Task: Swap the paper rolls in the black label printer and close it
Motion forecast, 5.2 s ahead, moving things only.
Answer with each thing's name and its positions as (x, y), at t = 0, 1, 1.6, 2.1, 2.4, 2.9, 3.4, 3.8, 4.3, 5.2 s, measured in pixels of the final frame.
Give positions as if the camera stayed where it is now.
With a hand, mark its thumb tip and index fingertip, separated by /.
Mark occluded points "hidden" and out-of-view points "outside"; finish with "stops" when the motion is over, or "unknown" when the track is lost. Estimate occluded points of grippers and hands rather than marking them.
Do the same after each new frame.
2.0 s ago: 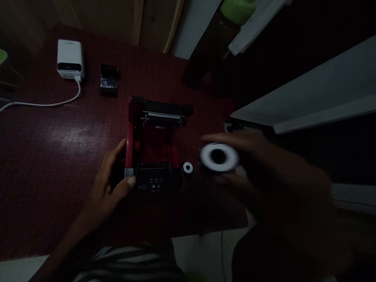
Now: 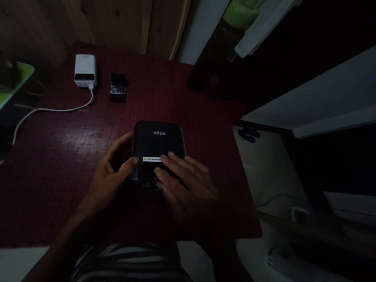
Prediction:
black paper roll with white end: (158, 152) (158, 152) (158, 152) (157, 145) (156, 146) (239, 130) (194, 133) stops
black paper roll with white end: (193, 170) (193, 170) (193, 170) (193, 170) (193, 170) (193, 170) (193, 170) (193, 170) (199, 160) (156, 147)
left hand: (143, 153)/(135, 134) (138, 166)/(134, 142) (138, 164)/(134, 142) (139, 172)/(134, 145) (139, 173)/(134, 145) (138, 171)/(133, 144) (137, 170)/(132, 144) (138, 170)/(132, 144) (139, 171)/(133, 145) (139, 172)/(134, 146)
right hand: (165, 177)/(153, 172) (202, 180)/(201, 166) (200, 175)/(195, 162) (158, 147)/(148, 144) (156, 149)/(149, 143) (214, 136)/(226, 125) (184, 136)/(190, 130) (190, 179)/(193, 161) (192, 167)/(184, 148) (156, 151)/(147, 149)

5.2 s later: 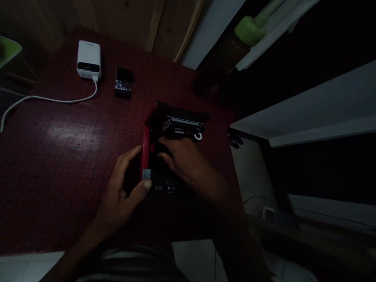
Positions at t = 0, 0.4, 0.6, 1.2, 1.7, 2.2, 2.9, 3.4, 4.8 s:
black paper roll with white end: (163, 149) (166, 151) (166, 151) (166, 151) (166, 151) (166, 151) (166, 151) (162, 150) (193, 170)
left hand: (151, 175)/(143, 147) (151, 175)/(143, 148) (144, 158)/(136, 136) (159, 149)/(149, 128) (157, 159)/(146, 132) (151, 167)/(143, 140) (151, 165)/(144, 140) (148, 168)/(142, 140) (152, 167)/(144, 139)
right hand: (162, 152)/(152, 149) (164, 168)/(154, 175) (167, 164)/(160, 173) (179, 182)/(169, 181) (179, 178)/(168, 178) (196, 182)/(194, 174) (197, 177)/(201, 162) (163, 152)/(153, 149) (203, 179)/(203, 159)

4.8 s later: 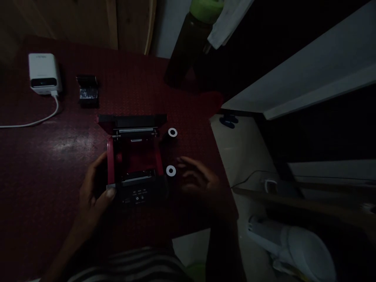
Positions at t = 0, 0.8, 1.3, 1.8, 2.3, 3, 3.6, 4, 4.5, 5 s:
black paper roll with white end: (172, 136) (175, 182) (135, 156) (133, 159) (134, 159) (134, 159) (134, 159) (134, 159) (134, 159) (130, 158)
left hand: (115, 181)/(109, 152) (116, 182)/(109, 152) (117, 183)/(109, 154) (117, 184)/(109, 154) (100, 163)/(101, 144) (113, 157)/(102, 131) (118, 171)/(112, 146) (115, 183)/(110, 155) (114, 181)/(110, 155) (112, 185)/(109, 157)
right hand: (178, 178)/(178, 157) (170, 174)/(155, 166) (137, 157)/(131, 156) (138, 162)/(115, 161) (134, 178)/(125, 188) (145, 183)/(135, 188) (149, 190)/(132, 183) (171, 186)/(167, 174) (168, 185)/(166, 173) (137, 161)/(128, 160)

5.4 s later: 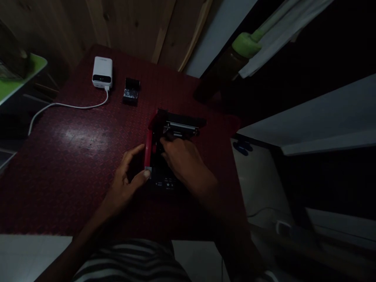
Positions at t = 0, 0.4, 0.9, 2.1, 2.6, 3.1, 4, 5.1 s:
black paper roll with white end: (164, 148) (164, 150) (221, 147) (200, 147) stops
black paper roll with white end: (196, 172) (196, 172) (196, 172) (218, 174) (162, 149) (166, 150) (172, 154) (172, 154)
left hand: (150, 167)/(144, 145) (150, 166)/(145, 146) (150, 164)/(145, 145) (150, 165)/(146, 146) (151, 166)/(147, 146) (150, 166)/(146, 147) (169, 102)/(163, 119) (155, 161)/(147, 141)
right hand: (167, 149)/(159, 147) (169, 156)/(162, 151) (212, 149)/(216, 144) (209, 178)/(203, 164) (169, 152)/(160, 153) (168, 153)/(154, 153) (175, 172)/(167, 173) (188, 179)/(189, 162)

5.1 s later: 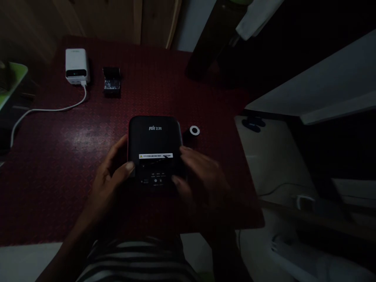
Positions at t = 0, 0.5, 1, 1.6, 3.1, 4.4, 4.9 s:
black paper roll with white end: (193, 133) (193, 133) (193, 133) (193, 133) (193, 133) (174, 145) (153, 143)
black paper roll with white end: (154, 147) (154, 147) (154, 147) (154, 147) (194, 166) hidden hidden
left hand: (136, 157)/(130, 136) (132, 164)/(126, 140) (134, 162)/(128, 140) (130, 165)/(129, 139) (132, 167)/(128, 140) stops
right hand: (175, 172)/(173, 153) (176, 178)/(180, 158) (176, 178)/(182, 159) (170, 150)/(159, 146) (189, 170)/(190, 159) (178, 156)/(165, 146) (161, 145)/(153, 150)

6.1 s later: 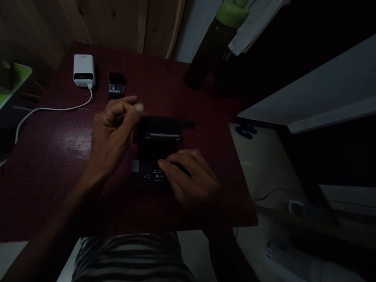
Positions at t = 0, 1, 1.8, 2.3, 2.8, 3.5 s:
black and red label printer: (159, 155) (158, 152) stops
black paper roll with white end: hidden hidden (158, 144) (155, 142) (154, 140) (194, 139)
left hand: (143, 107)/(144, 121) (140, 156)/(136, 134) (141, 159)/(136, 137) (137, 161)/(133, 138) stops
right hand: (166, 163)/(157, 165) (178, 169)/(174, 153) (173, 174)/(187, 149) (159, 142)/(149, 145) (158, 145)/(150, 142) (189, 141)/(192, 135)

